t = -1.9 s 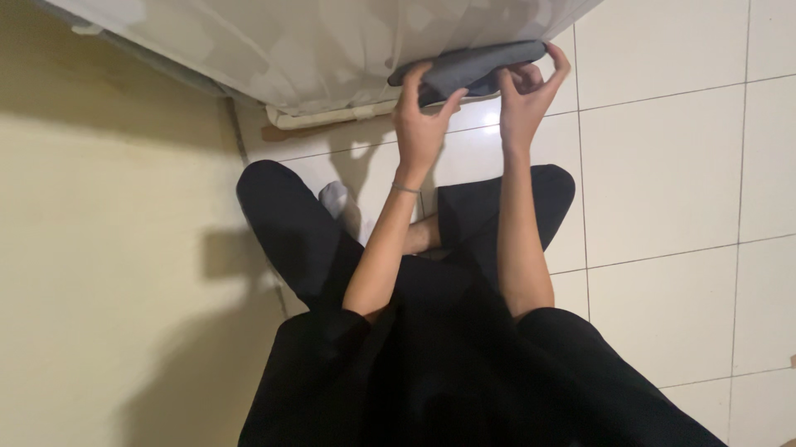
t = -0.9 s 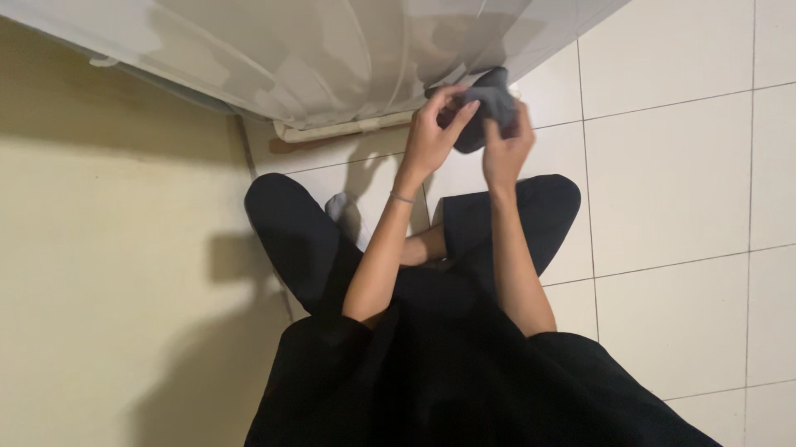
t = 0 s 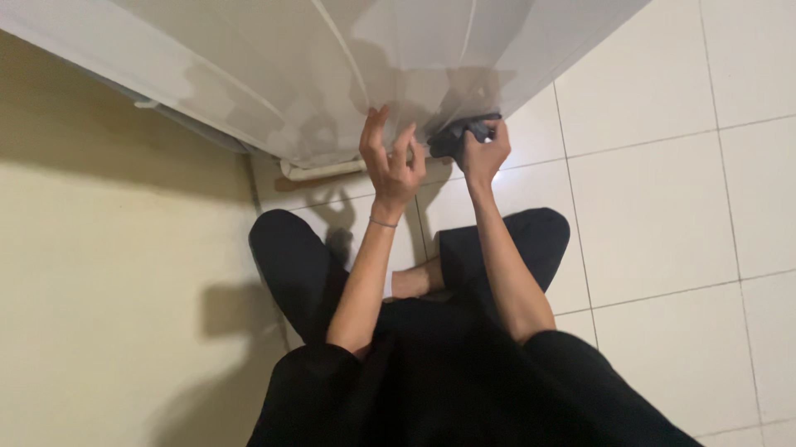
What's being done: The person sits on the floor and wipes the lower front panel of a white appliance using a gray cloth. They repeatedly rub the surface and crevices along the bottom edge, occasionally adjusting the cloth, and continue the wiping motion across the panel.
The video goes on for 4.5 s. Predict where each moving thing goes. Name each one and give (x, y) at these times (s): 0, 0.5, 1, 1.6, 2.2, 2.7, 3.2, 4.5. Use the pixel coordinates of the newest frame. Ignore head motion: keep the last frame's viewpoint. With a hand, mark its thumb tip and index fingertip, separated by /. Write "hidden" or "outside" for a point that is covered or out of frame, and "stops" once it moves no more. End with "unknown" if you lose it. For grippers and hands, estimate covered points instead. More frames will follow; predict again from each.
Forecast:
gray cloth: (461, 138) (462, 156) (484, 136) (477, 136) (473, 132) (471, 143) (457, 158) (457, 149)
left hand: (411, 136)/(409, 124) (431, 130)/(434, 108) (431, 133)/(434, 104) (428, 131)/(431, 106) (424, 129)/(428, 101) (429, 134)/(431, 108) stops
right hand: (470, 128)/(483, 121) (467, 146)/(487, 143) (489, 134)/(510, 129) (478, 139)/(504, 127) (475, 138)/(495, 125) (479, 146)/(495, 134) (461, 150)/(479, 144) (454, 147)/(473, 143)

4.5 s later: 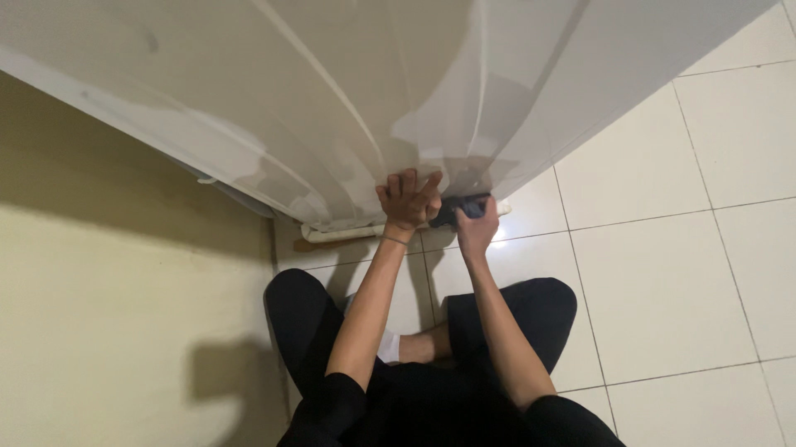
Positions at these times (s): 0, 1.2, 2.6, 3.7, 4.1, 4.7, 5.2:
gray cloth: (459, 209) (481, 196) (458, 210) (459, 190) (431, 230) (422, 239) (425, 223)
left hand: (437, 198)/(438, 171) (435, 197)/(437, 175) (431, 198)/(435, 176) (409, 206)/(414, 189) (384, 213)/(380, 194) (389, 219)/(388, 199) (382, 209)/(379, 191)
right hand: (457, 207)/(473, 203) (487, 194)/(503, 187) (459, 206)/(471, 202) (462, 188)/(481, 181) (435, 223)/(447, 215) (424, 232)/(438, 221) (429, 221)/(443, 213)

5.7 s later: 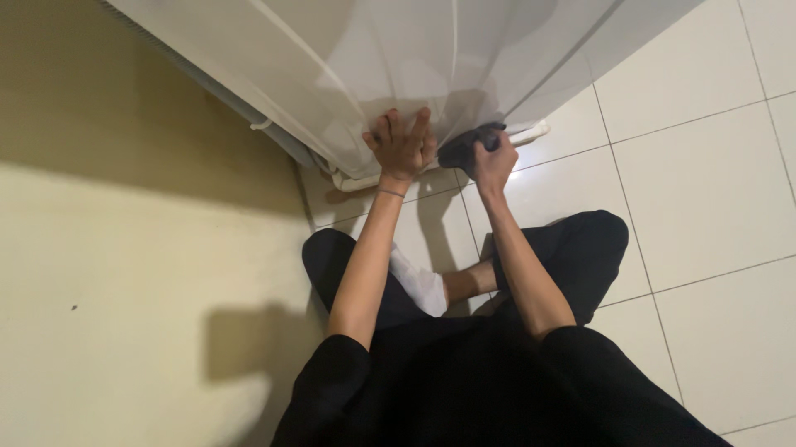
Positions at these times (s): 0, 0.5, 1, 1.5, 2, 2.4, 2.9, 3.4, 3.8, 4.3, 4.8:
gray cloth: (471, 147) (461, 165) (454, 175) (457, 174) (469, 166) (454, 181) (461, 172) (466, 168) (476, 162) (554, 68) (584, 58)
left hand: (428, 128)/(424, 105) (433, 137)/(429, 114) (430, 141)/(427, 120) (429, 145)/(425, 124) (429, 146)/(426, 126) (432, 144)/(428, 122) (431, 139)/(427, 118) (431, 140)/(427, 119) (428, 141)/(423, 122) (429, 161)/(418, 137) (439, 91)/(418, 47)
right hand: (481, 142)/(487, 132) (469, 155)/(475, 143) (461, 161)/(473, 153) (463, 160)/(469, 146) (481, 152)/(487, 142) (462, 164)/(467, 153) (474, 152)/(473, 141) (472, 148)/(479, 146) (488, 145)/(492, 135) (550, 67)/(579, 39) (511, 85)/(599, 25)

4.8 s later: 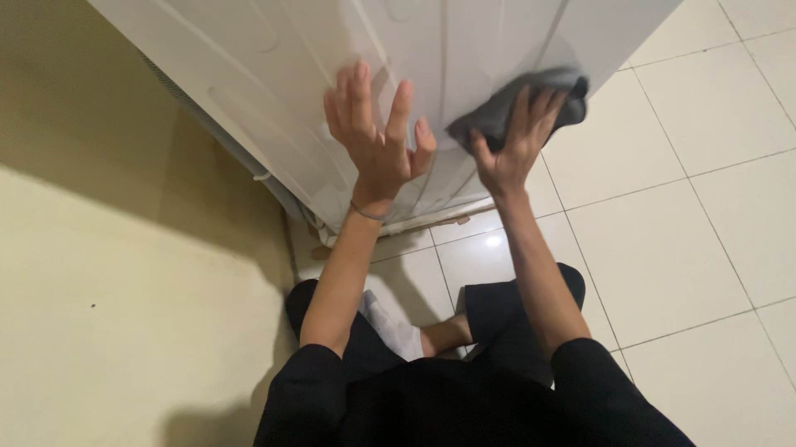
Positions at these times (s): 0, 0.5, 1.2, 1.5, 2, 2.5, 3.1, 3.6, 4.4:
gray cloth: (520, 109) (568, 17) (573, 8) outside outside outside outside (347, 102) (379, 116)
left hand: (419, 119)/(404, 85) (500, 48)/(475, 4) (502, 8)/outside outside (369, 30)/outside (376, 25)/outside (189, 88)/(94, 2) (170, 110)/(149, 16) (198, 129)/(205, 6)
right hand: (471, 130)/(526, 87) (557, 34)/outside (494, 36)/outside (463, 16)/outside outside outside (308, 18)/outside (277, 133)/(297, 68) (322, 138)/(341, 82)

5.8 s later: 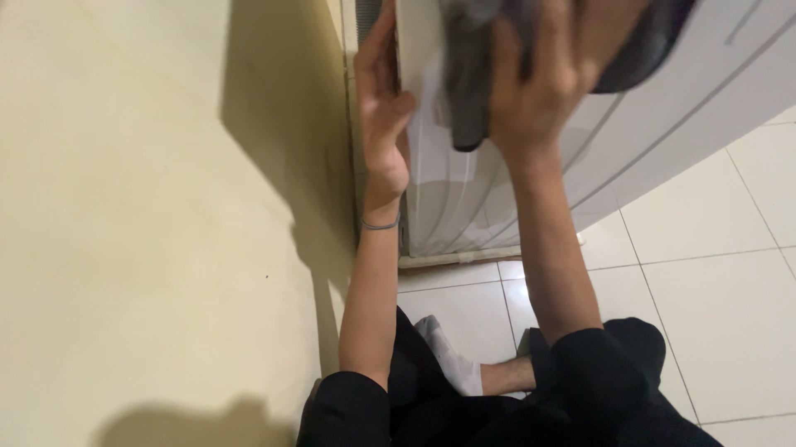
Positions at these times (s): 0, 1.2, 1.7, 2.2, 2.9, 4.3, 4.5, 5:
gray cloth: (553, 47) (426, 71) (455, 98) (473, 202) (500, 226) (468, 189) (471, 191) (487, 180)
left hand: (409, 105)/(389, 22) (428, 126)/(415, 80) (410, 115)/(385, 102) (457, 205)/(459, 173) (471, 244)/(431, 202) (388, 206)/(374, 163) (400, 189)/(394, 168) (396, 186)/(379, 159)
right hand: (509, 26)/outside (422, 82)/(425, 42) (478, 96)/(537, 48) (456, 257)/(497, 186) (549, 225)/(530, 208) (588, 161)/(567, 167) (581, 141)/(562, 159) (565, 154)/(575, 136)

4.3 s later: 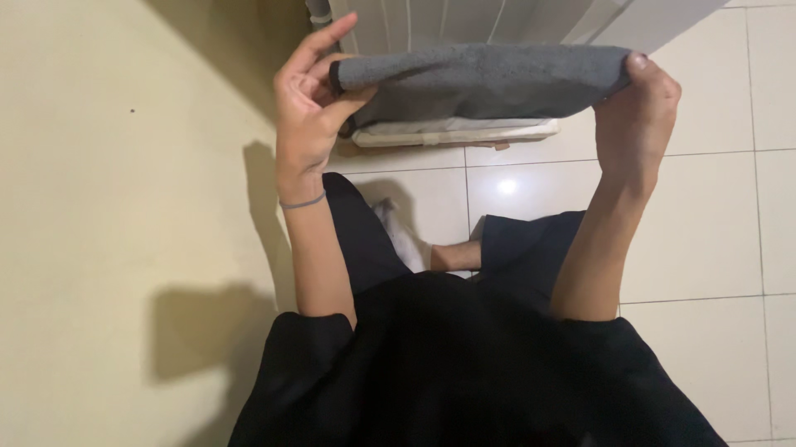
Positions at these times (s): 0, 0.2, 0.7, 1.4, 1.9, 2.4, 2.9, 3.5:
gray cloth: (479, 83) (482, 87) (505, 72) (461, 95) (447, 166) (438, 34) (409, 100) (405, 142)
left hand: (370, 96)/(354, 28) (388, 73)/(381, 40) (383, 68)/(362, 22) (481, 139)/(457, 96) (434, 176)/(436, 145) (388, 28)/(359, 14) (375, 104)/(364, 103) (382, 143)/(377, 143)
right hand: (645, 60)/(612, 66) (645, 29)/(609, 54) (616, 46)/(638, 19) (483, 179)/(507, 157) (482, 168)/(491, 143) (443, 57)/(461, 66) (398, 101)/(418, 104) (399, 143)/(408, 140)

